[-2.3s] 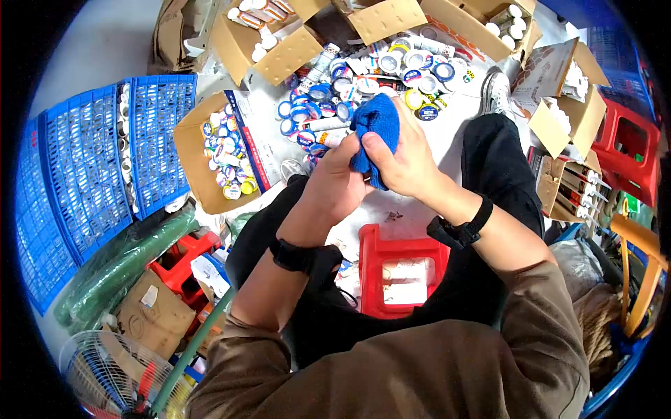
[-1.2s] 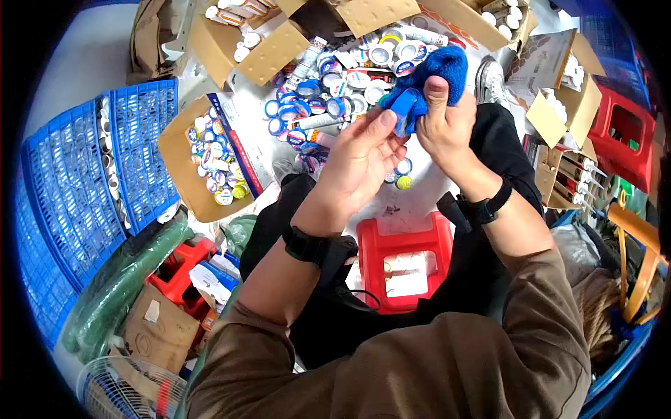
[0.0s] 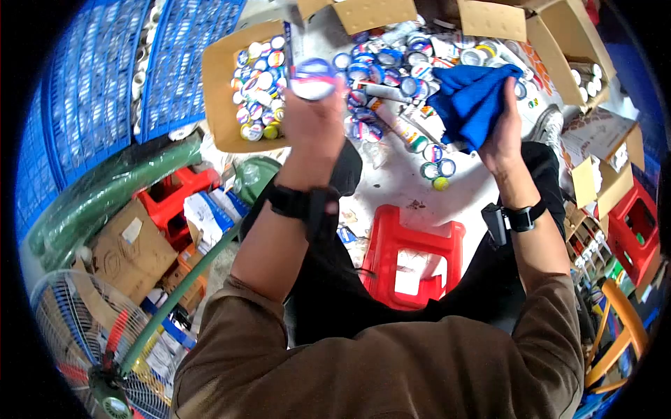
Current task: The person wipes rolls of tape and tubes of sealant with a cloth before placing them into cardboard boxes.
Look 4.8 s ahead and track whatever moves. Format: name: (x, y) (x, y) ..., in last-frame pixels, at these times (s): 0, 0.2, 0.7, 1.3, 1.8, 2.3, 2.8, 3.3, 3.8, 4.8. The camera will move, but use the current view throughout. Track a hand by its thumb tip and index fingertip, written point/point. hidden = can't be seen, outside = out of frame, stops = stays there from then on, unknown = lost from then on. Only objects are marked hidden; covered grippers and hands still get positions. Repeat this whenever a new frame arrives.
blue cloth: (472, 102) (477, 95) (581, 127) (591, 156) (550, 141) (533, 138) (523, 126) (528, 147) (494, 132) (476, 107)
dark tape roll with red and blue label: (447, 168) (447, 168) (447, 168) hidden hidden (520, 131) (509, 107) (509, 125) (479, 137) hidden
left hand: (307, 82)/(314, 75) (259, 101)/(269, 94) (445, 147)/(443, 141) (451, 174)/(455, 170) (538, 153)/(540, 111) (523, 148)/(527, 113) (513, 100)/(536, 91) (514, 143)/(525, 121) (501, 168)/(491, 113) (251, 77)/(236, 83)
right hand: (508, 75)/(469, 70) (524, 80)/(478, 60) (608, 125)/(596, 96) (617, 174)/(604, 144) (588, 140)/(556, 110) (565, 122)/(530, 98) (556, 104)/(519, 84) (534, 103)/(518, 105) (500, 101)/(475, 101) (512, 89)/(471, 69)

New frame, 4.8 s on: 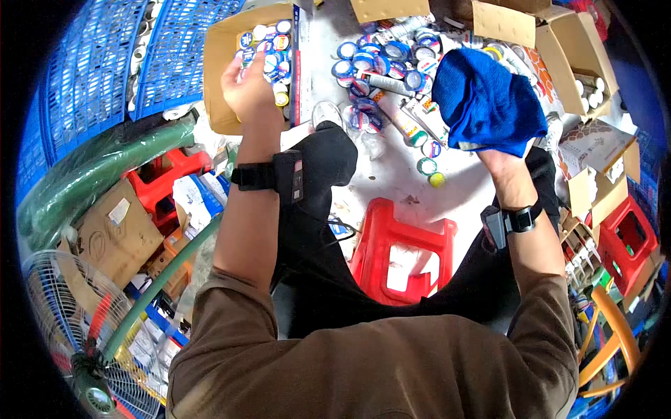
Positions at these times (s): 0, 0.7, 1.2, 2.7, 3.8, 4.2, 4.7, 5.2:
blue cloth: (486, 103) (574, 126) (577, 128) (531, 120) (466, 124) (509, 108) (563, 108) (591, 134)
green tape roll: (418, 137) (418, 137) (434, 133) (526, 115) (430, 105) hidden hidden hidden
left hand: (260, 51)/(243, 57) (422, 153)/(407, 141) (433, 134)/(424, 131) (537, 130)/(536, 101) (429, 120)/(417, 85) (274, 82)/(282, 80) (418, 147)/(408, 137) (419, 109)/(401, 101)
right hand: (523, 89)/(484, 66) (600, 141)/(589, 108) (601, 144)/(587, 108) (556, 99)/(520, 89) (488, 88)/(460, 97) (536, 92)/(509, 71) (597, 121)/(585, 86) (615, 149)/(604, 111)

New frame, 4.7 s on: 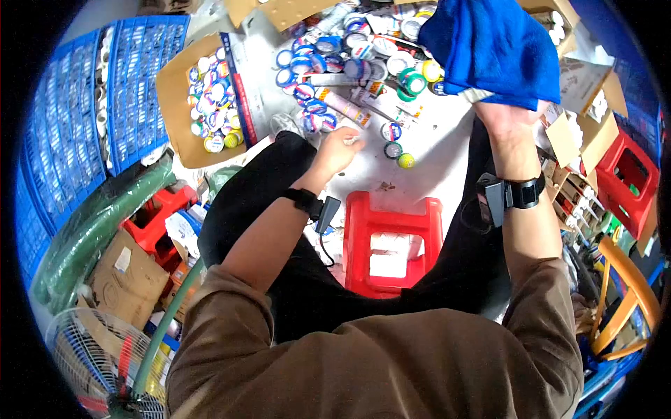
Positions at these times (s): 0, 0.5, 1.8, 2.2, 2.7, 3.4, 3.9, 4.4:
blue cloth: (493, 50) (542, 71) hidden (578, 95) outside hidden hidden hidden
brown-patterned sealant tube: (380, 107) (380, 107) (401, 121) (404, 116) outside outside hidden hidden
left hand: (362, 137)/(353, 129) (368, 95)/(349, 92) (384, 107)/(375, 108) (407, 122)/(395, 101) unknown
right hand: (543, 53)/(511, 14) (580, 81)/(551, 38) unknown

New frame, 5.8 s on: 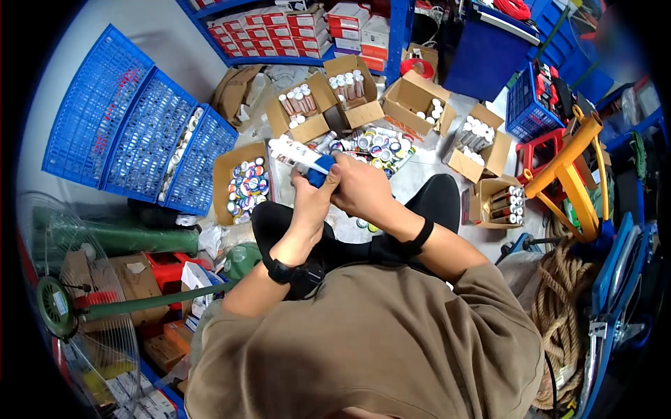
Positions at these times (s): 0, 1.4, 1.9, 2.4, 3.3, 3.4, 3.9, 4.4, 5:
blue cloth: (321, 171) (473, 120) (530, 90) (534, 75) (409, 124) (396, 125) (388, 146) (387, 153) (391, 155)
brown-patterned sealant tube: (306, 159) (334, 156) (357, 155) (413, 162) (478, 133) (491, 118) (470, 131) (463, 144) (460, 147)
left hand: (330, 158)/(313, 151) (330, 129)/(345, 123) (366, 137)/(368, 124) (420, 183)/(419, 142) (418, 147)/(413, 129) (399, 135)/(391, 121) (393, 150)/(378, 136) (390, 154)/(378, 146) (394, 159)/(384, 149)
right hand: (330, 188)/(339, 163) (470, 107)/(471, 99) (533, 82)/(540, 81) (530, 73)/(533, 67) (480, 146)/(486, 123) (492, 128)/(503, 114) (473, 131)/(483, 131) (458, 147)/(460, 143) (463, 150)/(465, 142)

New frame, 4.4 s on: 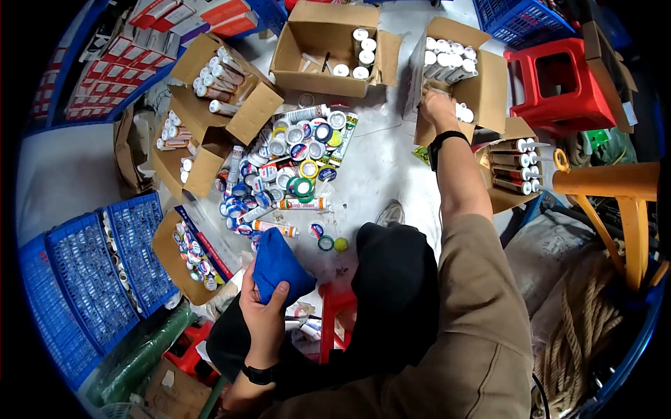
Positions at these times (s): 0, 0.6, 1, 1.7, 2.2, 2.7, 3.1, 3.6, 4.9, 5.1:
blue cloth: (280, 268) (292, 258) (305, 256) (319, 253) (328, 249) (331, 246) (334, 242) (334, 238) (333, 270) (334, 274)
white sealant tube: hidden hidden hidden hidden hidden (457, 85) (457, 85) (452, 88) (454, 109) (453, 110)
left hand: (285, 280)/(263, 254) (298, 272)/(277, 246) (311, 268)/(289, 243) (327, 264)/(303, 239) (335, 257)/(310, 234) (337, 255)/(312, 232) (341, 251)/(316, 228) (340, 247)/(317, 226) (342, 287)/(310, 257) (344, 290)/(313, 261)
right hand: (423, 101)/(425, 89) (433, 106)/(433, 87) (438, 108)/(437, 97) (438, 111)/(443, 103) (442, 98)/(443, 100) (439, 96)/(436, 95) (441, 105)/(435, 98) (448, 88)/(451, 76) (454, 111)/(451, 101) (452, 110)/(449, 103)

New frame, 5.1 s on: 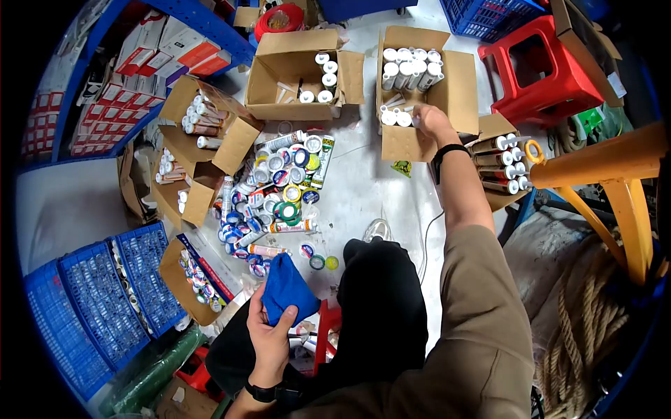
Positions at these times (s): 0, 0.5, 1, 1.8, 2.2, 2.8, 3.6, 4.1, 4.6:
blue cloth: (287, 290) (289, 281) (277, 321) outside outside (158, 312) (183, 261) (187, 263) (191, 268)
white sealant tube: (418, 118) (416, 114) (419, 141) hidden hidden hidden hidden hidden hidden
red plastic stool: (328, 333) (328, 333) (328, 333) (328, 333) (328, 333) (328, 333) (302, 338) (269, 322) (202, 306)
left hand: (294, 304)/(270, 278) (297, 295)/(274, 272) (259, 333)/(250, 308) outside outside (139, 313)/(146, 290) (176, 263)/(185, 246) (182, 264)/(188, 249) (192, 274)/(189, 265)
right hand: (420, 118)/(416, 111) (416, 114)/(412, 106) (397, 198)/(388, 183) outside outside (286, 327)/(296, 321) (322, 371)/(342, 359) (318, 355)/(335, 340) (302, 277)/(305, 258)

